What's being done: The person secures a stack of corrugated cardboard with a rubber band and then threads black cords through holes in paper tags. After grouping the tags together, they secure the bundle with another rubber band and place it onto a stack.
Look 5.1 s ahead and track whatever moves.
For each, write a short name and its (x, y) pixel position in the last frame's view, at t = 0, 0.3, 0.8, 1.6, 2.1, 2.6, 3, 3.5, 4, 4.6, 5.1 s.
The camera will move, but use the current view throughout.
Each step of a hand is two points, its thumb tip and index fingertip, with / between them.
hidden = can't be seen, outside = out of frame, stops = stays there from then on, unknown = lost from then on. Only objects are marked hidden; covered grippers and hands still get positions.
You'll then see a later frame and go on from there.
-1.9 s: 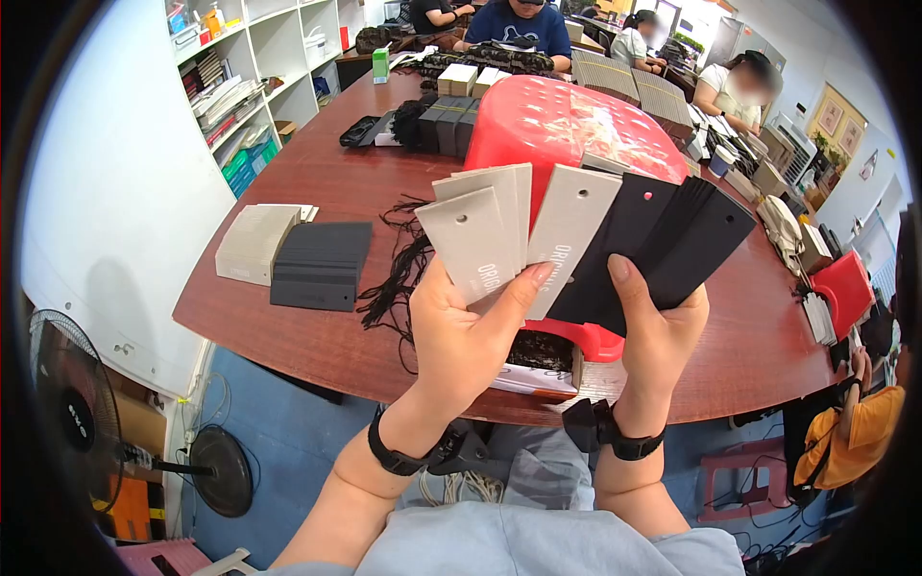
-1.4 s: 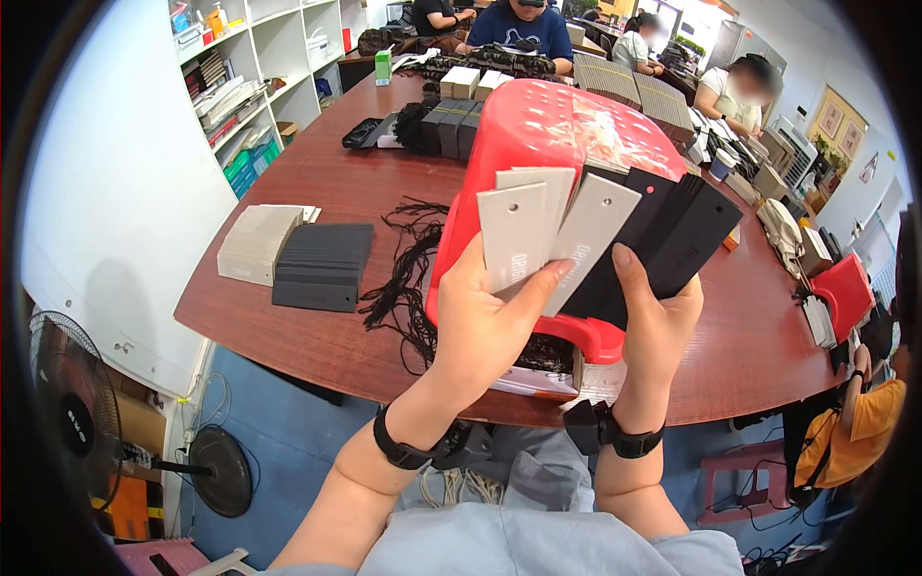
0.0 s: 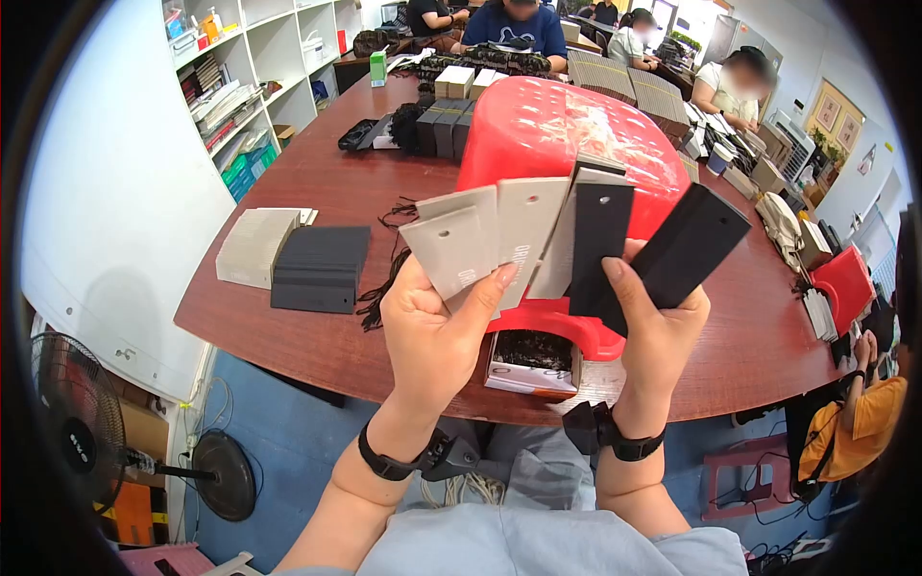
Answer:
bunch of beige paper tags: (487, 242) (494, 239) (503, 233) (499, 245) (543, 324) (529, 289) (481, 244) (549, 248) (484, 271) (520, 267) (583, 247)
bunch of black paper tags: (660, 252) (652, 251) (681, 251) (653, 278) (614, 313) (631, 299) (639, 243) (651, 237) (712, 288) (633, 249) (645, 242)
left hand: (508, 273)/(486, 234) (511, 268)/(498, 235) (535, 258)/(528, 236) (515, 278)/(491, 233) (531, 366)/(552, 269) (522, 342)/(530, 265) (492, 268)/(479, 215) (556, 265)/(549, 229) (491, 263)/(503, 245) (522, 275)/(509, 240) (576, 258)/(564, 240)
right hand: (606, 264)/(616, 247) (604, 262)/(614, 244) (632, 249)/(638, 240) (584, 314)/(604, 295) (550, 395)/(561, 356) (568, 351)/(592, 301) (602, 267)/(617, 245) (603, 254)/(620, 233) (672, 284)/(682, 272) (606, 259)/(613, 237) (610, 252)/(620, 229)

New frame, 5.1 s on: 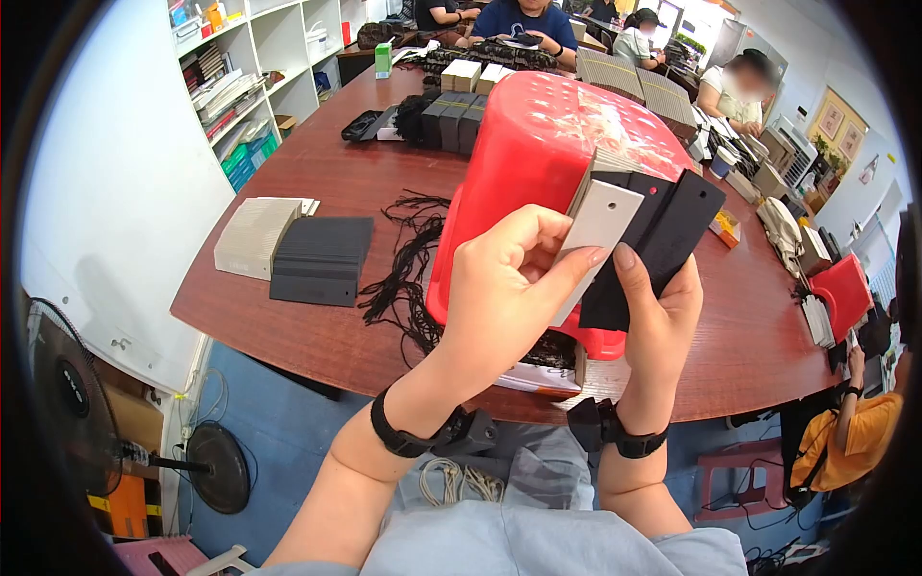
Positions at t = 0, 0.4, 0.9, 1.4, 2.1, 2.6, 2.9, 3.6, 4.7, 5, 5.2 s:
bunch of beige paper tags: (595, 245) (596, 235) (571, 250) (571, 250) (571, 250) (571, 250) (571, 250) (571, 250) hidden hidden hidden
bunch of black paper tags: (658, 242) (669, 257) (656, 258) (638, 253) (642, 257) (649, 261) (648, 257) (644, 258) (710, 290) (651, 276) (644, 262)
bunch of beige paper tags: hidden hidden hidden (231, 267) (235, 267) (232, 269) (283, 253) (522, 293) (479, 248) (473, 259) (491, 259)
left hand: (590, 256)/(579, 237) (590, 245)/(560, 257) (540, 278)/(520, 276) (242, 286)/(242, 248) (236, 279)/(241, 256) (224, 271)/(222, 261) (256, 251)/(259, 214) (560, 297)/(554, 260) (516, 246)/(501, 220) (501, 258)/(480, 241) (504, 261)/(493, 237)
right hand: (623, 251)/(633, 228) (656, 262)/(661, 244) (628, 260)/(637, 248) (633, 256)/(643, 243) (634, 256)/(640, 244) (631, 261)/(640, 248) (630, 257)/(636, 246) (627, 258)/(632, 248) (668, 287)/(687, 267) (614, 289)/(632, 257) (615, 265)/(623, 245)

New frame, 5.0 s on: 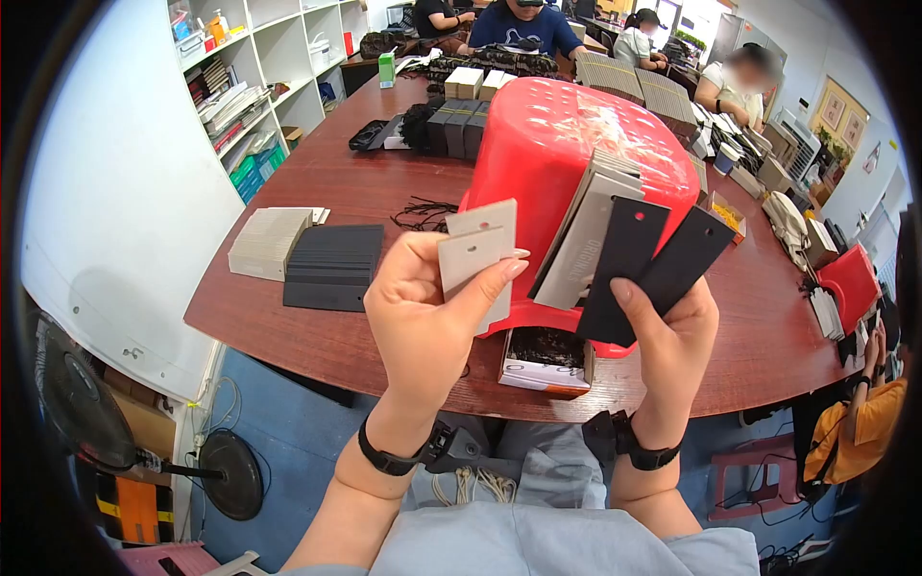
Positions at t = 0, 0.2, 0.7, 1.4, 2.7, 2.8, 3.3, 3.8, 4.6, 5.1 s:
bunch of black paper tags: (651, 271) (644, 257) (658, 250) (650, 298) (601, 294) (598, 290) (603, 253) (604, 247) (607, 250) (609, 256)
bunch of beige paper tags: (480, 259) (497, 258) (574, 244) (474, 277) (578, 273) (578, 269) (510, 246) (527, 258) (561, 271) (579, 253)
left hand: (506, 257)/(486, 242) (509, 260)/(498, 238) (571, 242)/(566, 222) (482, 248)/(488, 251) (600, 233)/(562, 256) (599, 237)/(561, 258) (520, 197)/(504, 234) (538, 216)/(511, 245) (578, 240)/(543, 260) (600, 223)/(544, 254)
right hand: (616, 284)/(633, 253) (616, 261)/(623, 241) (624, 247)/(630, 234) (641, 293)/(630, 286) (589, 257)/(605, 290) (592, 255)/(610, 288) (580, 256)/(622, 295) (584, 251)/(624, 288) (592, 240)/(622, 292) (592, 265)/(623, 295)

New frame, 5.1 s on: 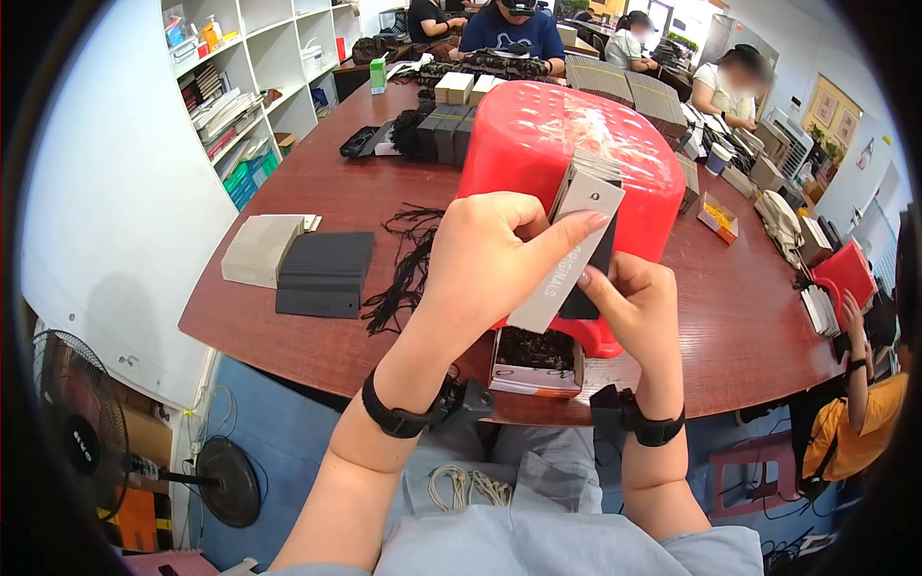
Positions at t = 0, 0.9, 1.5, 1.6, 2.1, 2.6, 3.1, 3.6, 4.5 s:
bunch of black paper tags: (596, 259) (636, 260) stops
bunch of beige paper tags: (568, 256) (602, 228) (631, 230) stops
red plastic stool: (559, 194) (567, 207) (567, 224) stops
small cardboard box of black pins: (537, 361) (537, 361) (560, 346) (559, 345) (560, 345) (558, 347) (560, 349) (561, 352) (564, 357)
black cord: hidden hidden hidden hidden hidden (453, 338) (456, 329) (437, 326) (476, 379)
left hand: (586, 226)/(530, 259) (601, 244)/(486, 154) (434, 372)/(430, 363) (420, 368)/(415, 362) (444, 350)/(441, 341) (292, 100)/(303, 93) (464, 336)/(465, 318) (426, 318)/(420, 313) (475, 382)/(484, 363)
right hand: (580, 269)/(611, 298) (665, 281)/(689, 218) (597, 376)/(598, 361) (595, 374)/(596, 360) (596, 376)/(603, 342) (582, 380)/(585, 366) (586, 380)/(588, 369) unknown

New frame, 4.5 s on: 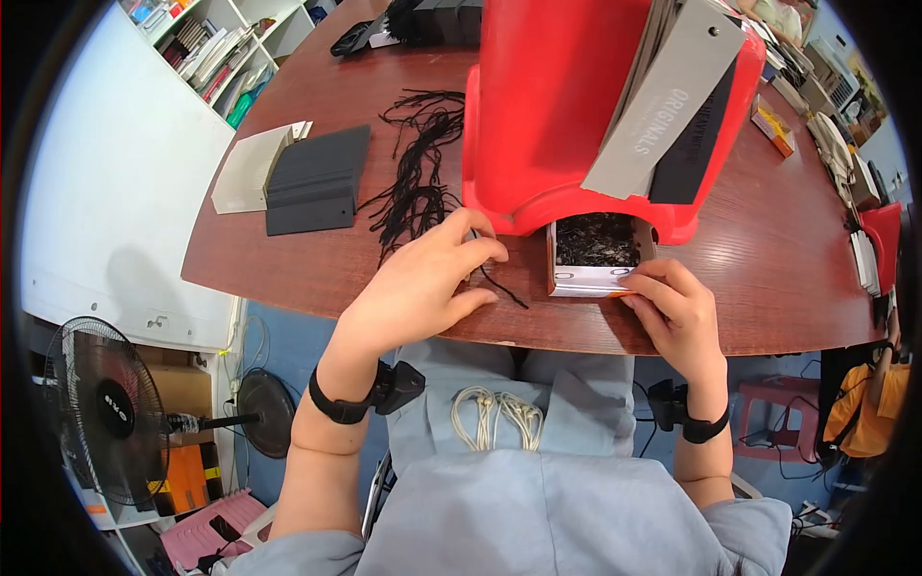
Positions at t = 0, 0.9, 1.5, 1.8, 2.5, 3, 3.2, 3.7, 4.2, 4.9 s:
small cardboard box of black pins: (599, 255) (617, 285) stops
black cord: (490, 279) (481, 241) (519, 240) (526, 246) (537, 261) (561, 269) (561, 272) (556, 274) (567, 274) (572, 276)
small black safety pin: hidden hidden (644, 262) (656, 266) (656, 275) (655, 282) (654, 286) (656, 294) (657, 301) (666, 299)
left hand: (486, 283)/(497, 259) (583, 262)/(585, 253) (616, 273)/(619, 264) (614, 281)/(622, 273) (616, 295)/(624, 286) (627, 301)/(643, 295) (627, 305)/(639, 292) (623, 300)/(632, 290) (630, 305)/(643, 297) (637, 311)/(653, 299)
right hand: (631, 295)/(631, 284) (634, 278)/(633, 263) (657, 264)/(655, 255) (660, 264)/(666, 258) (669, 280)/(662, 259) (669, 287)/(661, 271) (668, 287)/(660, 282) (665, 290)/(660, 307) (672, 287)/(660, 296) (666, 304)/(663, 304)

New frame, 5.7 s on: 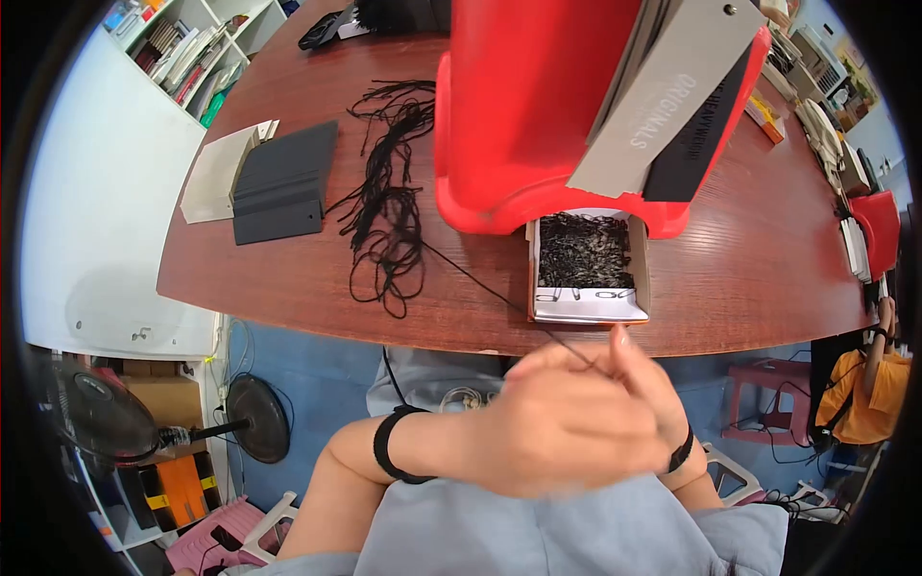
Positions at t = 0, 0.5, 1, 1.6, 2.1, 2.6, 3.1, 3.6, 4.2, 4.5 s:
black cord: (526, 312) (591, 304) (537, 305) (625, 332) (640, 323) (632, 320) (641, 326) (610, 338) (627, 337) (614, 313)
left hand: (630, 452)/(645, 442) (571, 312)/(589, 329) (509, 245)/(542, 243) (597, 362)/(603, 363) (608, 324)/(614, 330) (607, 325)/(611, 324) (609, 329)/(630, 322) (596, 341)/(618, 288) (603, 348)/(616, 334) (602, 325)/(613, 309)
right hand: (621, 328)/(541, 364) (594, 362)/(590, 356) (567, 383)/(545, 365) (678, 318)/(650, 296) (647, 328)/(644, 304) (636, 326)/(636, 314) (687, 322)/(675, 307) (649, 317)/(642, 308) (641, 304)/(622, 310) (651, 302)/(646, 280)

